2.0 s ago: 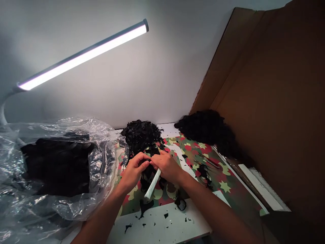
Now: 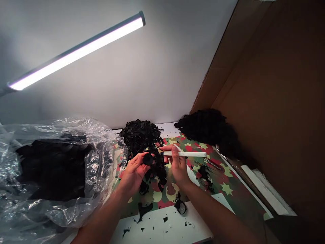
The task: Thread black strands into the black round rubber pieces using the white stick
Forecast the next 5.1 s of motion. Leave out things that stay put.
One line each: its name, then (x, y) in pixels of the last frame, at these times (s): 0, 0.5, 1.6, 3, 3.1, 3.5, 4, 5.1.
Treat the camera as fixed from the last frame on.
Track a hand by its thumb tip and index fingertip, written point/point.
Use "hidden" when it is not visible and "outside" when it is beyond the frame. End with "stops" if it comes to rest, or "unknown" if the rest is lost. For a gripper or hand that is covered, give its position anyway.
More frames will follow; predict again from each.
white stick tool: (185, 154) (175, 169) (170, 158) (197, 134) (196, 134) (194, 130) (196, 130) (204, 115)
black round rubber piece: (148, 159) (148, 160) (147, 160) hidden hidden (66, 147) hidden hidden
clump of untrimmed black rubber pieces: (189, 125) (189, 125) (189, 125) (189, 125) (189, 125) (189, 125) (188, 125) (185, 113)
bunch of black rubber scraps: (155, 173) (155, 173) (155, 173) (155, 173) (155, 173) (155, 173) (155, 173) (143, 140)
left hand: (143, 156)/(147, 154) (150, 163)/(145, 154) (149, 165)/(143, 164) unknown
right hand: (172, 147)/(160, 150) (154, 161)/(155, 166) (161, 152)/(159, 154) (192, 129)/(195, 122) (190, 129)/(193, 120) (190, 127)/(192, 119) (194, 124)/(194, 123) (194, 109)/(192, 101)

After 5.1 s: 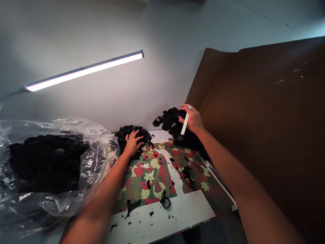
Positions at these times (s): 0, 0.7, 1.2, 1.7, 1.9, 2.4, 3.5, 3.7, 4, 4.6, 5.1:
white stick tool: (185, 123) (174, 162) (149, 173) (168, 163) (168, 151) (157, 172) (152, 166) (160, 163) (166, 162) (137, 182) (140, 182)
black round rubber piece: hidden hidden hidden (129, 169) (130, 169) (134, 166) (137, 166) (134, 164) (138, 162) (137, 166) (139, 163)
clump of untrimmed black rubber pieces: (171, 120) (162, 157) (168, 156) (160, 159) (158, 156) (173, 154) stops
left hand: (142, 141)/(143, 137) (135, 164)/(136, 161) (128, 174)/(135, 168) (131, 164)/(132, 165) (128, 162)/(132, 164) (136, 169)/(132, 161) (137, 170)/(132, 168) (135, 166)/(131, 158) (133, 165)/(134, 160) (137, 167)/(141, 164) (138, 162)/(141, 159)
right hand: (178, 118)/(177, 112) (171, 158)/(165, 148) (147, 164)/(144, 146) (165, 156)/(158, 145) (164, 143)/(162, 136) (142, 163)/(140, 161) (145, 162)/(143, 165) (154, 158)/(153, 162) (151, 159)/(146, 159) (140, 166)/(140, 171) (139, 165)/(141, 171)

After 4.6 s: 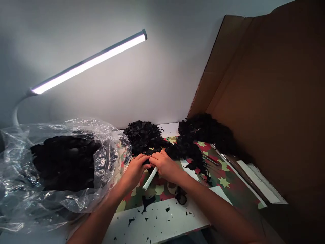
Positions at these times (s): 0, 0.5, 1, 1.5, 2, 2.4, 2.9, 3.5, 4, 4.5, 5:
white stick tool: (150, 178) (153, 178) (153, 182) (160, 167) (167, 151) (169, 152) (177, 153) (169, 175) (168, 176) (164, 179) (170, 172)
black round rubber piece: (149, 162) (151, 159) (148, 162) (144, 157) (148, 161) (148, 161) (148, 163) stops
left hand: (149, 163)/(153, 161) (150, 158)/(153, 154) (147, 155)/(148, 159) (142, 157)/(147, 152) (147, 162)/(147, 154) (147, 161)/(146, 156) (145, 161)/(145, 160) stops
right hand: (152, 162)/(153, 167) (151, 161)/(153, 167) (151, 165)/(152, 172) (150, 160)/(152, 168) (151, 155)/(155, 167) (153, 155)/(156, 165) (167, 147)/(156, 156) (150, 166)/(150, 169) (150, 166)/(149, 168) (152, 162)/(148, 163) (151, 164)/(153, 168)

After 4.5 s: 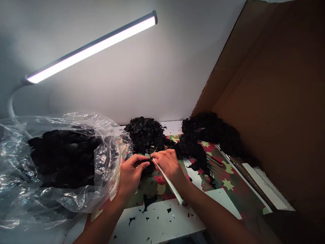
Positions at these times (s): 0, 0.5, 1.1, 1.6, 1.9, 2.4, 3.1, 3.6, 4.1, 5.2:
white stick tool: (168, 180) (175, 173) (172, 175) (168, 185) (182, 160) (173, 150) (167, 159) (167, 151) (157, 162) (163, 147)
left hand: (148, 161)/(148, 160) (147, 161)/(148, 160) (147, 161)/(148, 161) (148, 162)/(149, 161) (146, 160)/(146, 159) (149, 161)/(148, 157) (152, 166)/(151, 157) (149, 162)/(148, 158) (152, 164)/(152, 163) (153, 167)/(154, 166)
right hand: (156, 161)/(152, 162) (155, 164)/(157, 168) (154, 165)/(154, 169) (155, 163)/(150, 162) (160, 156)/(162, 161) (155, 157)/(158, 164) (154, 160)/(155, 165) (154, 157)/(155, 164) (157, 161)/(156, 165) (160, 155)/(158, 158)

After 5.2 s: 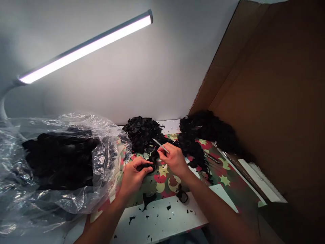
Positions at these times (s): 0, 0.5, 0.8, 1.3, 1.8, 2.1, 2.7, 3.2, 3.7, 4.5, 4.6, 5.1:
white stick tool: (161, 146) (154, 161) (162, 143) (161, 148) (167, 144) (162, 146) (154, 161) (175, 162) (167, 177) (161, 170) (150, 168) (150, 178)
black round rubber piece: (150, 167) (150, 167) (150, 165) (147, 159) (150, 160) (89, 147) hidden hidden hidden hidden hidden hidden
black round rubber piece: hidden hidden hidden hidden hidden (149, 164) (147, 166) (146, 161) (144, 162) (149, 159) (149, 157) (149, 161)
left hand: (152, 166)/(152, 165) (151, 166)/(153, 165) (151, 166)/(152, 162) (150, 163)/(148, 155) (152, 166)/(155, 158) (88, 152)/(92, 143) (143, 171)/(144, 165) (150, 162)/(143, 149) (148, 163)/(139, 141) (147, 159)/(147, 148) (148, 160)/(150, 149) (149, 159)/(152, 159)
right hand: (158, 153)/(156, 157) (152, 163)/(150, 166) (162, 153)/(160, 156) (151, 159)/(152, 162) (160, 151)/(159, 157) (158, 152)/(159, 159) (153, 161)/(154, 164) (157, 155)/(154, 154) (151, 167)/(148, 167) (157, 157)/(150, 155) (154, 158)/(150, 158) (152, 162)/(154, 169)

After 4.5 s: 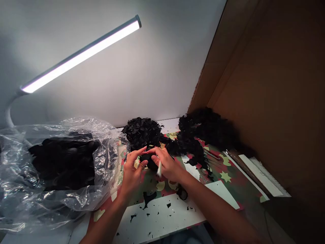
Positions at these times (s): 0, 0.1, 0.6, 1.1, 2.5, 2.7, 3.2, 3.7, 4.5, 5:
white stick tool: (159, 168) (150, 167) (150, 176) (157, 158) (161, 157) (148, 166) (152, 184) (163, 147) (171, 151) (150, 171)
black round rubber piece: (148, 158) (148, 156) (148, 161) (145, 150) (146, 157) (147, 159) (149, 162) (144, 152) (146, 157) (148, 159)
left hand: (146, 158)/(146, 148) (147, 159)/(149, 149) (148, 158)/(151, 158) (144, 150)/(143, 142) (146, 160)/(147, 153) (145, 164)/(152, 157) (146, 157)/(146, 157) (145, 155)/(144, 147) (147, 158)/(147, 155) (149, 160)/(151, 158)
right hand: (155, 156)/(149, 154) (153, 157)/(149, 157) (151, 161)/(153, 168) (153, 154)/(153, 160) (153, 153)/(156, 157) (150, 158)/(151, 160) (153, 161)/(157, 170) (157, 149)/(156, 154) (153, 154)/(152, 154) (154, 156)/(152, 160)

